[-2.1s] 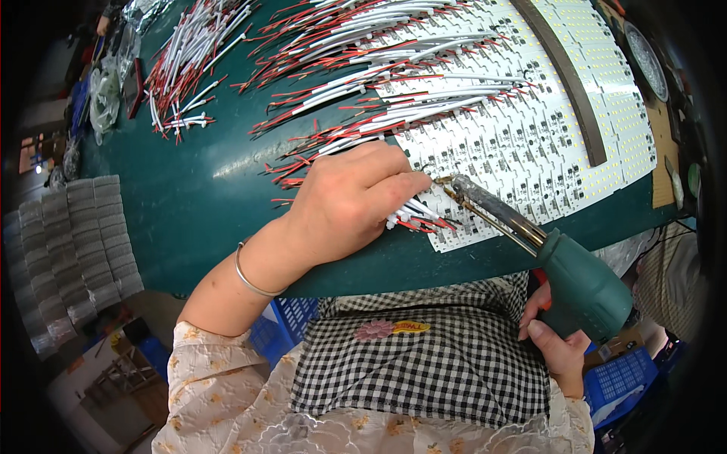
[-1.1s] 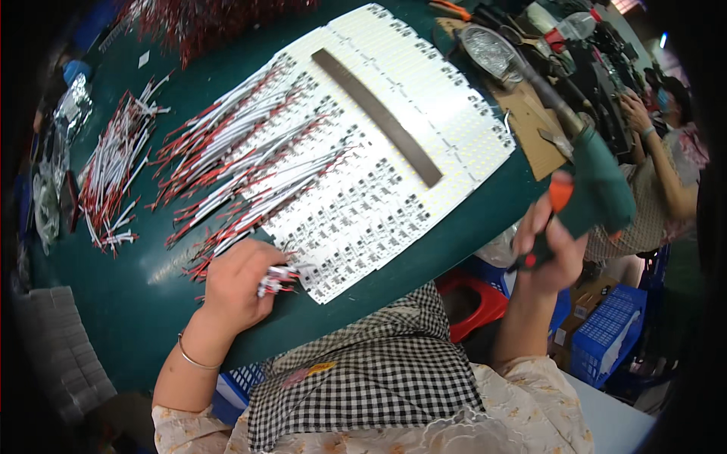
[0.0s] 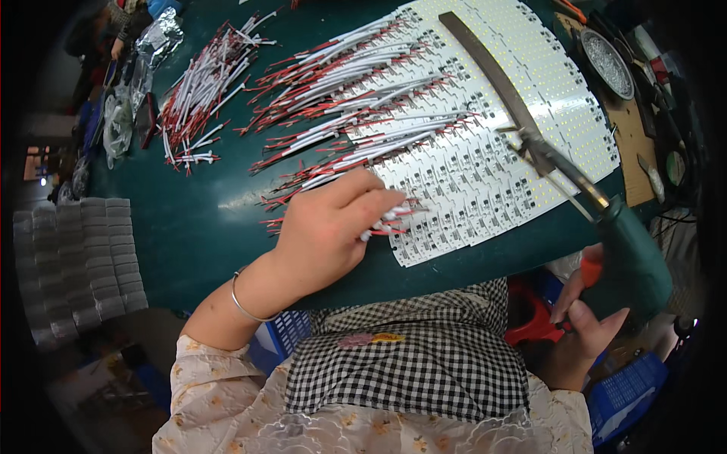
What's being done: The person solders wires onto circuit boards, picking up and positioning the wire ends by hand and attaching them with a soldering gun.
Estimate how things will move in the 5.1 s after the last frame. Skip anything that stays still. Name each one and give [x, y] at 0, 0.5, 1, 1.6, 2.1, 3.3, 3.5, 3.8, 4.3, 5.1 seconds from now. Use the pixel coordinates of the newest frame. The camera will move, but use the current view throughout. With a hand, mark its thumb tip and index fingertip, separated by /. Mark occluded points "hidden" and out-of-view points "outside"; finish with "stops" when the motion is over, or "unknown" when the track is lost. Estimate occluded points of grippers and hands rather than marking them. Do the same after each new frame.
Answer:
green soldering gun: [621, 236] [564, 249] [552, 250] [534, 247] [570, 233] [539, 281] [564, 265] [581, 245] [587, 242] [563, 244]
small bunch of white-sleeved red and black wires: [386, 218] [389, 227] [388, 224] [388, 224] [388, 225] [390, 238] [390, 238] [388, 236] [384, 209] [389, 215]
right hand: [576, 304]/[600, 241] [525, 326]/[539, 263] [513, 320]/[529, 268] [502, 314]/[517, 280] [532, 299]/[547, 256] [496, 336]/[514, 300] [519, 329]/[533, 288] [539, 316]/[557, 266] [542, 315]/[562, 257] [528, 313]/[541, 261]

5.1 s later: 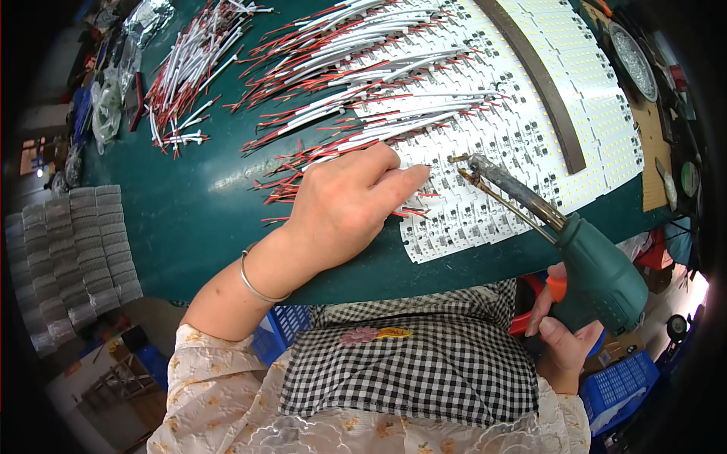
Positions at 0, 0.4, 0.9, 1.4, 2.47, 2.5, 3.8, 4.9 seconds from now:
green soldering gun: [584, 247] [577, 247] [567, 242] [601, 235] [560, 271] [560, 271] [595, 246] [587, 243]
small bunch of white-sleeved red and black wires: [400, 204] [403, 206] [406, 206] [406, 207] [407, 214] [407, 214] [410, 196] [415, 217]
left hand: [375, 187]/[422, 170] [380, 188]/[424, 172] [379, 190]/[424, 172] [379, 189]/[423, 173] [382, 195]/[423, 181] [383, 195]/[423, 181] [380, 184]/[436, 165] [403, 198]/[431, 172]
right hand: [544, 320]/[558, 262] [531, 324]/[553, 261] [526, 314]/[541, 267] [557, 306]/[571, 251] [517, 332]/[538, 287] [515, 333]/[537, 287] [558, 315]/[569, 259] [548, 312]/[562, 258]

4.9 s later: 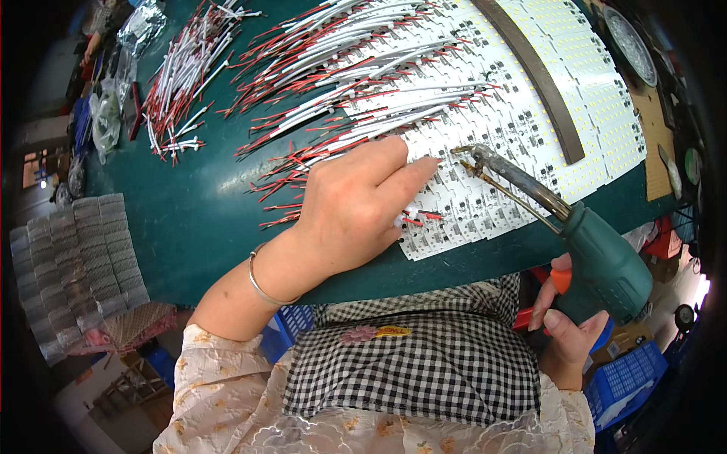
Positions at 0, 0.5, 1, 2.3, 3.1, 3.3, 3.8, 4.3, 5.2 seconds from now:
green soldering gun: [590, 236] [583, 236] [574, 241] [576, 261] [638, 258] [633, 239] [611, 232] [600, 248] [596, 245]
small bunch of white-sleeved red and black wires: [409, 215] [409, 215] [412, 215] [414, 202] [415, 210] [396, 182] [406, 175] [415, 200] [427, 205]
left hand: [397, 195]/[423, 167] [393, 198]/[424, 168] [393, 198]/[424, 168] [386, 188]/[437, 172] [399, 194]/[430, 175] [403, 178]/[425, 164] [392, 168]/[430, 146] [400, 188]/[445, 160] [408, 192]/[444, 165]
right hand: [549, 309]/[564, 251] [543, 310]/[555, 256] [532, 306]/[549, 274] [535, 323]/[548, 289] [584, 326]/[606, 264] [595, 302]/[613, 243] [571, 304]/[585, 246] [557, 321]/[579, 258] [552, 320]/[572, 258]

